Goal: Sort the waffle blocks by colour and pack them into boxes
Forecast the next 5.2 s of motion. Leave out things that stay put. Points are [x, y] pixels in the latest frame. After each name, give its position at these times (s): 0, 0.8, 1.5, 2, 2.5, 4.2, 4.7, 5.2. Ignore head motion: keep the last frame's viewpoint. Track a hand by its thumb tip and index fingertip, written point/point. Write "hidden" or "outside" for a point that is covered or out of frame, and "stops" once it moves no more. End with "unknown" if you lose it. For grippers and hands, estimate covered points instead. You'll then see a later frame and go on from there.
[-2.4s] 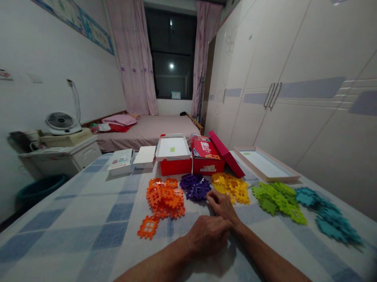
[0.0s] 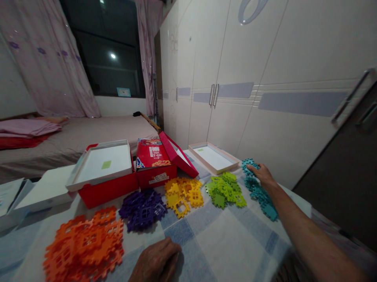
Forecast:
bunch of teal waffle blocks: [250, 167] [216, 162] [216, 162] [216, 162] [216, 162] [216, 162] [216, 162] hidden
bunch of teal waffle blocks: [263, 200] [263, 200] [256, 190] [254, 183] [217, 161] [217, 161] [217, 161] hidden
magenta box lid with flower outline: [178, 154] [178, 154] [178, 154] [178, 154] [178, 154] [178, 154] [175, 152] [197, 150]
right hand: [246, 165]/[249, 165] [257, 187]/[266, 179] [253, 192]/[257, 186] [249, 173]/[253, 170] [222, 147]/[225, 147] unknown

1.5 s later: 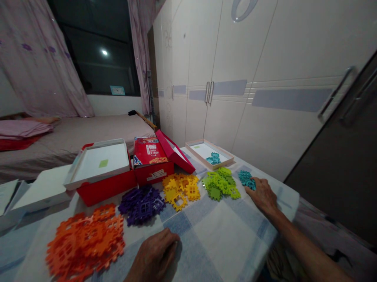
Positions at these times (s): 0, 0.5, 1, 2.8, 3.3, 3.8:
bunch of teal waffle blocks: [249, 183] [247, 175] [212, 157] [212, 157] [212, 157] hidden
magenta box lid with flower outline: [175, 151] [175, 151] [175, 151] [175, 151] [172, 150] [193, 147]
right hand: [247, 185]/[250, 179] [243, 168]/[247, 165] [217, 143]/[221, 143] unknown

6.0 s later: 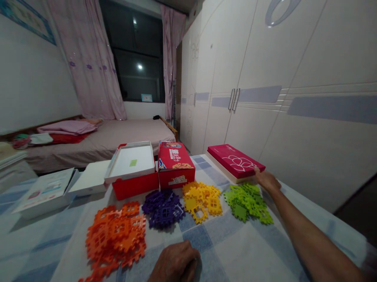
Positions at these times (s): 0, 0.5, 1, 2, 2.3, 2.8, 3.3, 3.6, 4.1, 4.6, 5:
magenta box lid with flower outline: [236, 159] [250, 169] stops
red printed box with hinged lid: [176, 164] [176, 164] [173, 164] [175, 160] [195, 158] [206, 162] [211, 164] stops
right hand: [255, 167]/[258, 176] [196, 171]/[195, 163] [178, 169]/[177, 163] [181, 158]/[178, 153] [205, 154]/[203, 151] [225, 152]/[223, 154] [241, 149]/[240, 150] [242, 153]/[244, 153] [244, 155]/[248, 155] [255, 165]/[251, 169] [255, 181]/[257, 179]

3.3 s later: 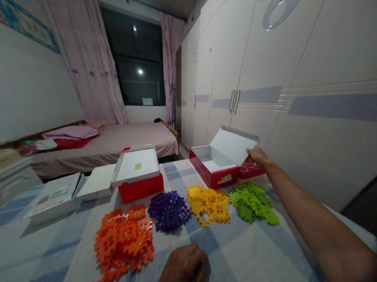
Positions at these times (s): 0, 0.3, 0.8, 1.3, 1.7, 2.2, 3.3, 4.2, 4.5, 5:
bunch of green waffle blocks: [253, 194] [253, 194] [253, 194] [253, 194] [253, 194] [248, 191] [233, 152] [207, 164] stops
bunch of green waffle blocks: hidden hidden hidden hidden [258, 211] [258, 211] [258, 211] [258, 211] [249, 205] [252, 200]
right hand: [245, 150]/[244, 151] [245, 153]/[247, 153] [247, 156]/[251, 156] [259, 166]/[255, 169] [259, 182]/[262, 179] [244, 190]/[246, 186] [234, 150]/[233, 157] [234, 203]/[234, 189] [240, 197]/[239, 195] [251, 192]/[252, 192]

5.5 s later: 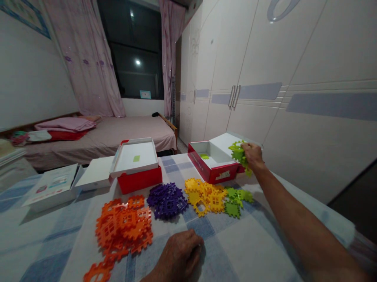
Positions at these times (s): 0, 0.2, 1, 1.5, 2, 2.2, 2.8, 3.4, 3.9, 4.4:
bunch of green waffle blocks: [227, 158] [222, 149] [208, 161] stops
bunch of green waffle blocks: [235, 201] [235, 201] [235, 201] [233, 203] [239, 199] [241, 199] [234, 146] [208, 161] stops
pair of green waffle blocks: hidden hidden hidden hidden hidden hidden [241, 198] [233, 197] [249, 193] [249, 191]

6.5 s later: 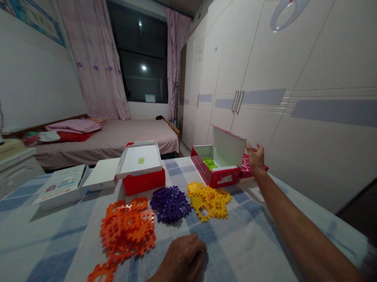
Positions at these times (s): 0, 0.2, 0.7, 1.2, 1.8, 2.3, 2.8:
white box lid with green sticker: [141, 159] [141, 159] [141, 159] [141, 159] [141, 159] [141, 159] [135, 152]

